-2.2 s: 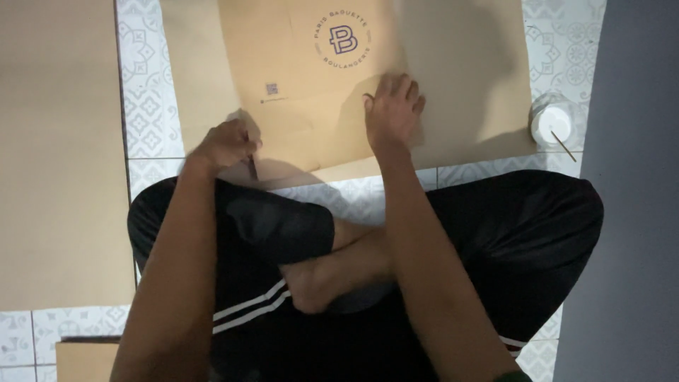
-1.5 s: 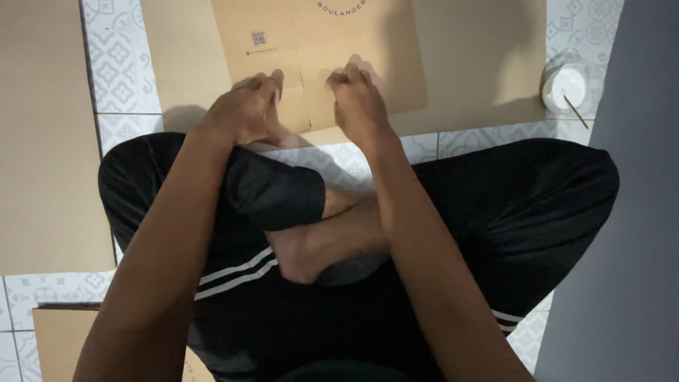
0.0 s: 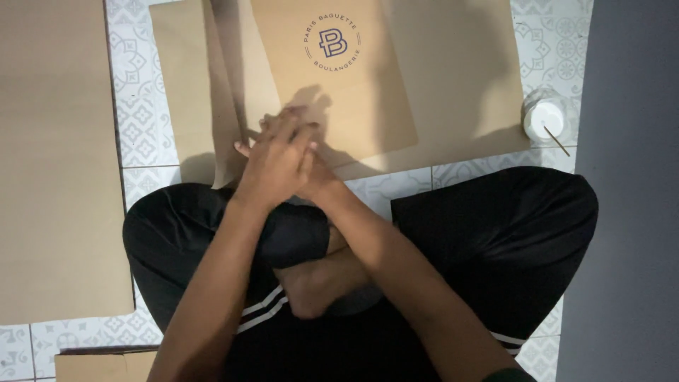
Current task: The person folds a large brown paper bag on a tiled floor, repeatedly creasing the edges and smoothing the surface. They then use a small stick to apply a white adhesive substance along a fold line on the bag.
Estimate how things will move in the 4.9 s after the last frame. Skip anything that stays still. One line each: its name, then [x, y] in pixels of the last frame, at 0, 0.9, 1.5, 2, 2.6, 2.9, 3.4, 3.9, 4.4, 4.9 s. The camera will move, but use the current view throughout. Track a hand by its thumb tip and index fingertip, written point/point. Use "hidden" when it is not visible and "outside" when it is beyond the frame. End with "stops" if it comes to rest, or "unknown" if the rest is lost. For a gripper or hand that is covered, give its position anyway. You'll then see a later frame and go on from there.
brown paper bag with logo: [313, 74] [303, 79] [301, 94] [303, 112] [305, 116] [302, 116] [304, 116] [303, 118] [306, 120] [305, 128]
left hand: [316, 145]/[320, 125] [263, 144]/[246, 100] [264, 132]/[247, 106] [280, 97]/[273, 70] [291, 103]/[280, 71] [288, 103]/[278, 70] [291, 104]/[285, 74] [292, 105]/[288, 75] [301, 116]/[293, 76] [310, 128]/[310, 98]
right hand: [263, 153]/[262, 122] [301, 159]/[315, 121] [295, 169]/[312, 121] [290, 193]/[308, 143] [279, 216]/[286, 160] [294, 177]/[312, 134] [299, 177]/[313, 135] [301, 179]/[313, 137] [301, 180]/[313, 136] [301, 188]/[318, 143]

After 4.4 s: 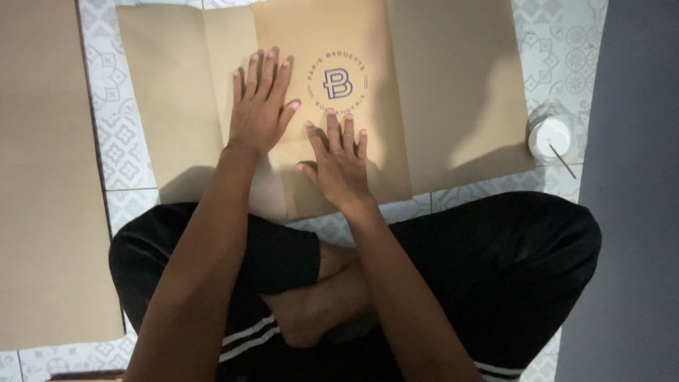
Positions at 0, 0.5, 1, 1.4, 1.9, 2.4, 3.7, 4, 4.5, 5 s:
left hand: [297, 102]/[287, 60] [306, 115]/[306, 83] [314, 118]/[306, 80] [317, 119]/[308, 79] [322, 124]/[309, 80] [326, 120]/[311, 80] [326, 130]/[314, 90] [328, 131]/[315, 88] [328, 129]/[314, 89] [323, 133]/[313, 92]
right hand: [298, 168]/[309, 123] [298, 176]/[315, 130] [292, 190]/[310, 134] [300, 190]/[316, 138] [353, 172]/[358, 172] [382, 160]/[389, 163] [390, 21]/[390, 22] [389, 5]/[387, 12] [389, 2]/[396, 10] [395, 46]/[396, 47]

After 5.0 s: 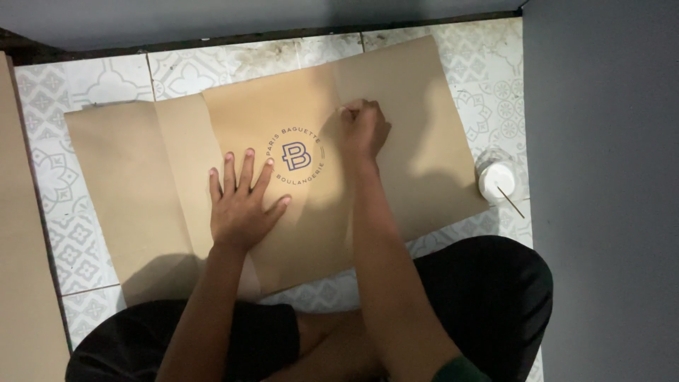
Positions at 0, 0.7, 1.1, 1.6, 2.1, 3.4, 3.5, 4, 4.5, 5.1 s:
brown paper bag with logo: [263, 183] [264, 179] [263, 178] [260, 173] [258, 181] [256, 181] [256, 183] [252, 179] [252, 179] [248, 174]
left hand: [288, 201]/[272, 163] [288, 198]/[271, 161] [285, 195]/[269, 158] [281, 195]/[266, 157] [278, 188]/[259, 152] [344, 178]/[347, 148] stops
right hand: [347, 110]/[347, 110] [339, 72]/[334, 78] [355, 133]/[353, 132] [355, 149]/[357, 151] [372, 190]/[358, 187] [364, 210]/[374, 208] [362, 217]/[380, 210] [373, 234]/[384, 222] [374, 237]/[383, 229] [326, 218]/[341, 192]

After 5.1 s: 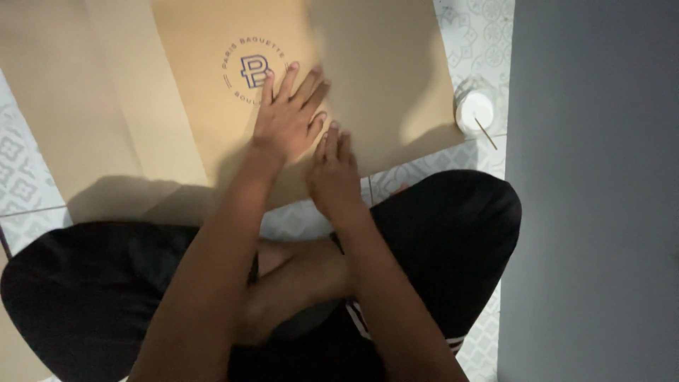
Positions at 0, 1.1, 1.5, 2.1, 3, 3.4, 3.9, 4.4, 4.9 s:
brown paper bag with logo: [223, 106] [233, 117] [232, 122] [231, 108] [224, 106] [226, 107] [225, 108] [227, 109] [232, 112]
left hand: [326, 114]/[327, 81] [316, 25]/outside [312, 19]/outside [304, 66]/[300, 33] [302, 62]/[297, 28] [300, 62]/[296, 29] [303, 64]/[298, 30] stops
right hand: [309, 161]/[325, 133] [314, 200]/[333, 158] [317, 200]/[332, 163] [327, 111]/[323, 65] [338, 163]/[334, 131] [345, 191]/[340, 158] [350, 215]/[351, 194] [347, 223]/[351, 200] [349, 204]/[347, 209]

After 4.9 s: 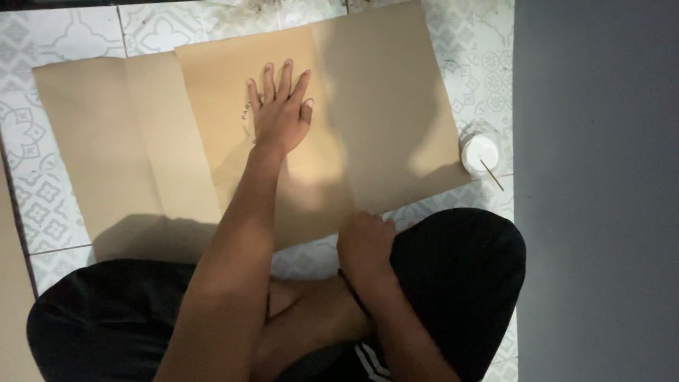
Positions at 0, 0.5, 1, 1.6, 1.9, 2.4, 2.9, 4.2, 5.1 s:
brown paper bag with logo: [244, 143] [240, 145] [236, 139] [246, 129] [254, 125] [274, 132] [282, 127] [271, 148] [211, 181]
left hand: [308, 101]/[307, 73] [198, 157]/[164, 125] [141, 174]/[85, 168] [136, 171]/[108, 167] [139, 171]/[95, 162] [191, 179]/[170, 150] [251, 182]/[236, 143] [250, 156]/[220, 137] [229, 154]/[211, 115]
right hand: [354, 230]/[353, 235] [303, 179]/[325, 143] [315, 179]/[349, 151] [295, 176]/[323, 138] [302, 167]/[331, 133] [286, 172]/[303, 134] [289, 181]/[297, 142] [270, 209]/[278, 170] [278, 223]/[276, 200]

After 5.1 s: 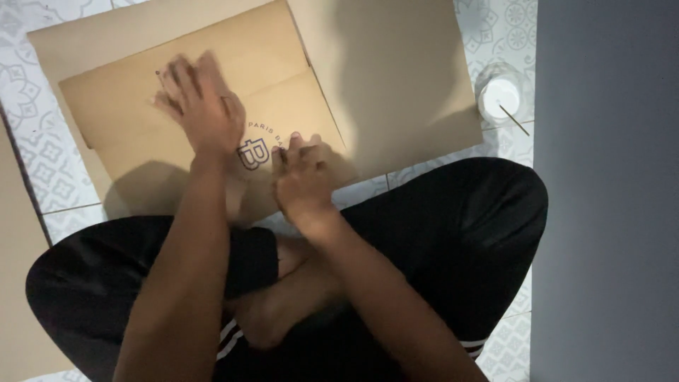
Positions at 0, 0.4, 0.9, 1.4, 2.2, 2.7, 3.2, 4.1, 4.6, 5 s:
brown paper bag with logo: [207, 125] [214, 129] [219, 130] [215, 132] [212, 134] [207, 132] [214, 139] stops
left hand: [224, 96]/[201, 53] [298, 109]/[297, 76] [303, 114]/[301, 83] [298, 116]/[308, 82] [298, 118]/[304, 79] [305, 118]/[303, 78] [302, 124]/[297, 79] [275, 114]/[268, 85] [273, 119]/[265, 94] [277, 115]/[268, 83]
right hand: [278, 169]/[275, 146] [282, 182]/[281, 153] [283, 231]/[283, 167] [279, 222]/[291, 181] [290, 191]/[293, 177] [294, 113]/[296, 83] [283, 104]/[306, 89] [288, 112]/[305, 83] [250, 89]/[255, 55] [264, 73]/[269, 37]

